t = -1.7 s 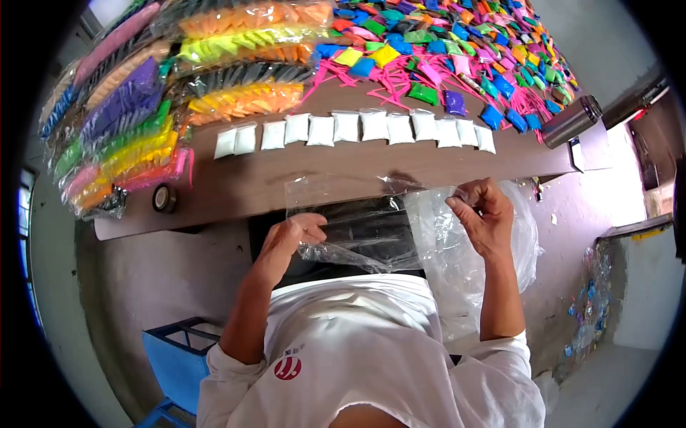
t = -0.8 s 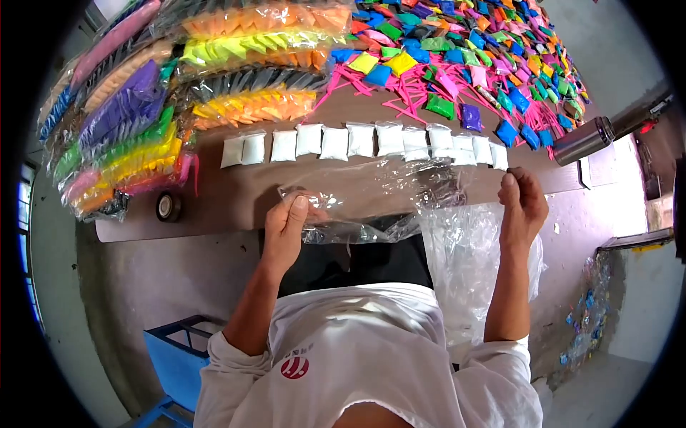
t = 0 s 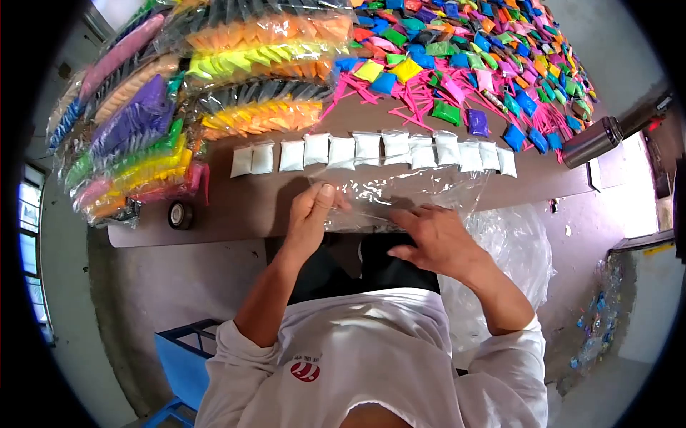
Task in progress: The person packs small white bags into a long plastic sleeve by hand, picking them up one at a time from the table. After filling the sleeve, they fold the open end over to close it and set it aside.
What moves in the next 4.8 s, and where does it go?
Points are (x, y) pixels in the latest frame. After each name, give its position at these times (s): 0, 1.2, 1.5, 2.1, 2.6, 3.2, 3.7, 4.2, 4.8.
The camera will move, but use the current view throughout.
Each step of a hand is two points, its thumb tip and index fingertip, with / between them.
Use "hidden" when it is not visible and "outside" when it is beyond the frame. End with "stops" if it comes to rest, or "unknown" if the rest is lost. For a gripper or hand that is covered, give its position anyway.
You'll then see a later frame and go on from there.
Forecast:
clear plastic sleeve: (397, 200) (380, 195) (377, 206) (382, 197) (382, 194) (383, 192) (384, 192) (376, 191) (394, 195)
left hand: (328, 186)/(341, 200) (307, 180)/(319, 184) (318, 185)/(328, 191) (313, 186)/(325, 193) (317, 187)/(319, 187) (314, 183)/(322, 186) (311, 182)/(324, 185) (313, 186)/(321, 185) (319, 189)/(326, 189)
right hand: (398, 247)/(400, 216) (355, 246)/(359, 216) (431, 244)/(438, 232) (443, 218)/(438, 207) (330, 238)/(327, 223) (319, 227)/(323, 221) (358, 231)/(353, 213) (329, 232)/(320, 217) (355, 231)/(345, 211)

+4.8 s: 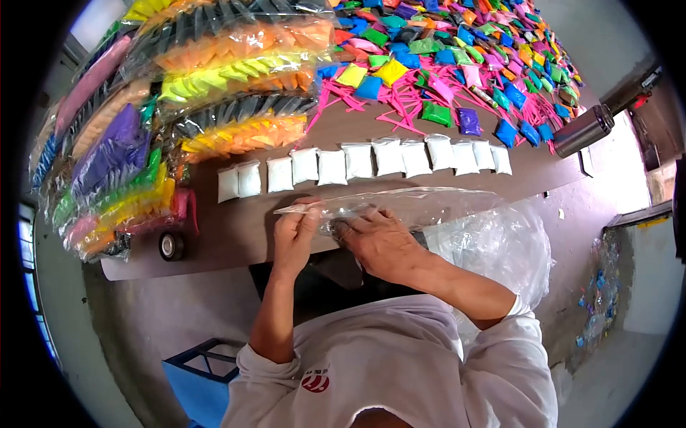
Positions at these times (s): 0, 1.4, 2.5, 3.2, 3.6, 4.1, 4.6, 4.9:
clear plastic sleeve: (391, 209) (386, 203) (390, 211) (386, 204) (381, 210) stops
small white bag: (502, 159) (502, 159) (505, 155) (489, 157) (513, 210) (324, 223) (319, 229) (319, 226)
small white bag: (483, 155) (483, 155) (483, 155) (486, 164) (521, 203) (333, 214) stops
left hand: (312, 210)/(320, 208) (308, 206)/(318, 199) (311, 209)/(318, 208) (310, 208)/(318, 210) (313, 209)/(317, 208) (302, 205)/(315, 198) (300, 204)/(318, 200) (296, 205)/(315, 206)
right hand: (355, 249)/(343, 230) (327, 241)/(330, 223) (505, 151)/(506, 157) (485, 157)/(489, 155) (521, 222)/(510, 179) (326, 237)/(339, 205) (327, 251)/(338, 217) (332, 241)/(340, 210)

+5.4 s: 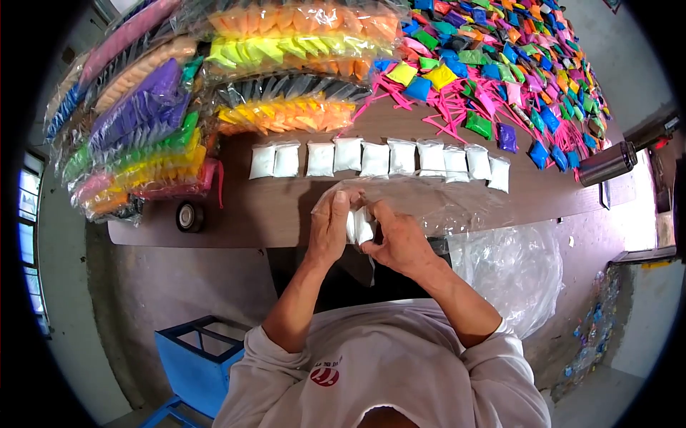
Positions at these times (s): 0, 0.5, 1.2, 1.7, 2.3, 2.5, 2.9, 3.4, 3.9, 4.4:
small white bag: (498, 174) (498, 174) (498, 174) (498, 174) (503, 176) (512, 170) (477, 161) (529, 186) (389, 213) (381, 221)
small white bag: (478, 163) (478, 163) (478, 163) (478, 163) (478, 163) (478, 163) (478, 170) (537, 180) (398, 205) (398, 222)
left hand: (337, 190)/(357, 195) (337, 189)/(358, 196) (362, 199)/(361, 185) stops
right hand: (365, 241)/(371, 209) (359, 235)/(368, 203) (371, 233)/(375, 206) (418, 255)/(424, 235) (499, 175)/(510, 172) (508, 169)/(509, 161) (474, 165)/(481, 155) (531, 173)/(542, 171) (387, 225)/(400, 191) (391, 239)/(394, 203)

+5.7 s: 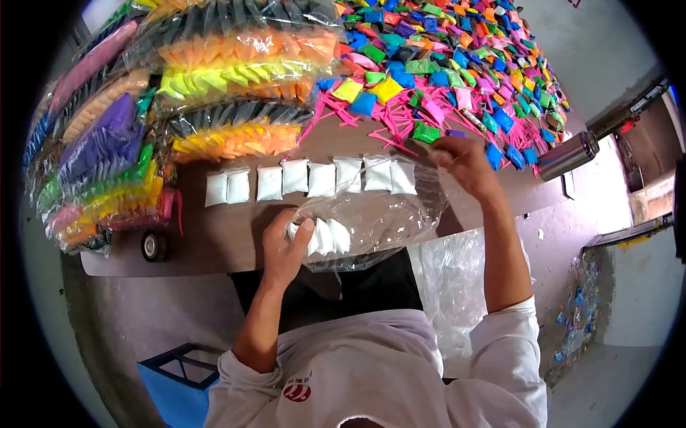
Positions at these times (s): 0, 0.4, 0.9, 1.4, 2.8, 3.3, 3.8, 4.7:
clear plastic sleeve: (370, 223) (368, 220) (367, 225) (363, 224) (360, 226) (364, 215) (354, 223) (353, 222)
small white bag: (403, 177) (409, 178) (379, 171) (492, 149) (348, 237) stops
small white bag: (377, 173) (377, 173) (377, 182) (500, 154) (362, 236) stops
small white bag: (347, 174) (347, 174) (347, 174) (347, 174) (347, 174) (347, 174) (346, 174) (327, 162)
right hand: (434, 157)/(433, 145) (409, 181)/(412, 161) (381, 180)/(378, 156) (491, 147)/(500, 139) (365, 258)/(363, 219) (360, 138)/(361, 128) (356, 181)/(354, 159) (335, 173)/(330, 150)

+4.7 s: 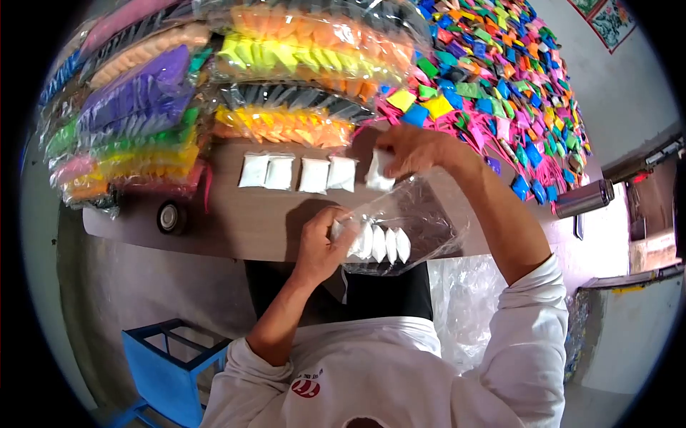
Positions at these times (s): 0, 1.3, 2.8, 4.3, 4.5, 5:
small white bag: (381, 167) (415, 240) (411, 247) stops
small white bag: (378, 178) (421, 239) (425, 245) stops
small white bag: (341, 173) (341, 173) (341, 174) (310, 176) (320, 152) (458, 241)
small white bag: (314, 175) (314, 175) (314, 175) (314, 189) (326, 173) (465, 238)
right hand: (388, 179)/(383, 155) (422, 251)/(427, 218) (347, 164)/(352, 154) (310, 196)/(313, 153) (320, 181)/(327, 141) (449, 241)/(471, 223)

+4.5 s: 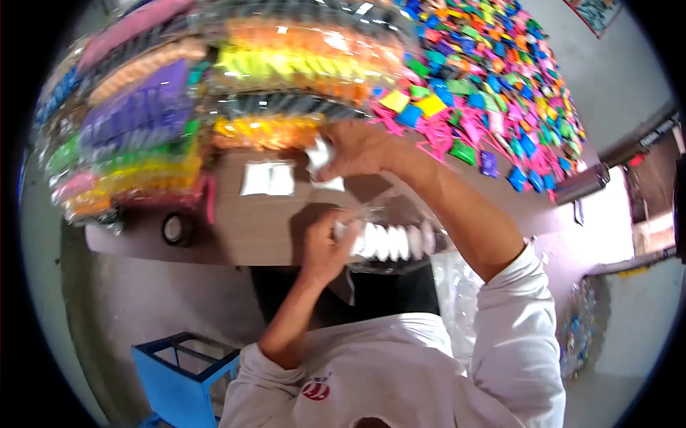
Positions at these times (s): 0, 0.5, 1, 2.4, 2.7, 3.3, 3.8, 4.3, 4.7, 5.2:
clear plastic sleeve: (394, 235) (396, 231) (399, 232) (409, 226) (405, 230) (387, 238) (382, 240) (402, 227) (406, 232) (403, 237)
small white bag: (319, 156) (460, 233) (445, 236) (436, 237) (438, 237) hidden hidden (438, 238) stops
small white bag: (326, 175) (466, 230) (453, 237) (450, 238) (450, 238) hidden hidden (450, 237) stops
small white bag: (281, 179) (281, 179) (281, 179) (281, 179) (281, 179) (281, 179) (288, 185) (485, 218) (467, 229) (460, 234)
right hand: (321, 183)/(325, 145) (450, 234)/(470, 215) (443, 244)/(463, 218) (346, 350)/(340, 342) (324, 358)/(327, 351) (281, 169)/(282, 159) (283, 179)/(283, 160) (489, 217)/(500, 211) (465, 232)/(479, 227) (465, 234)/(475, 240)

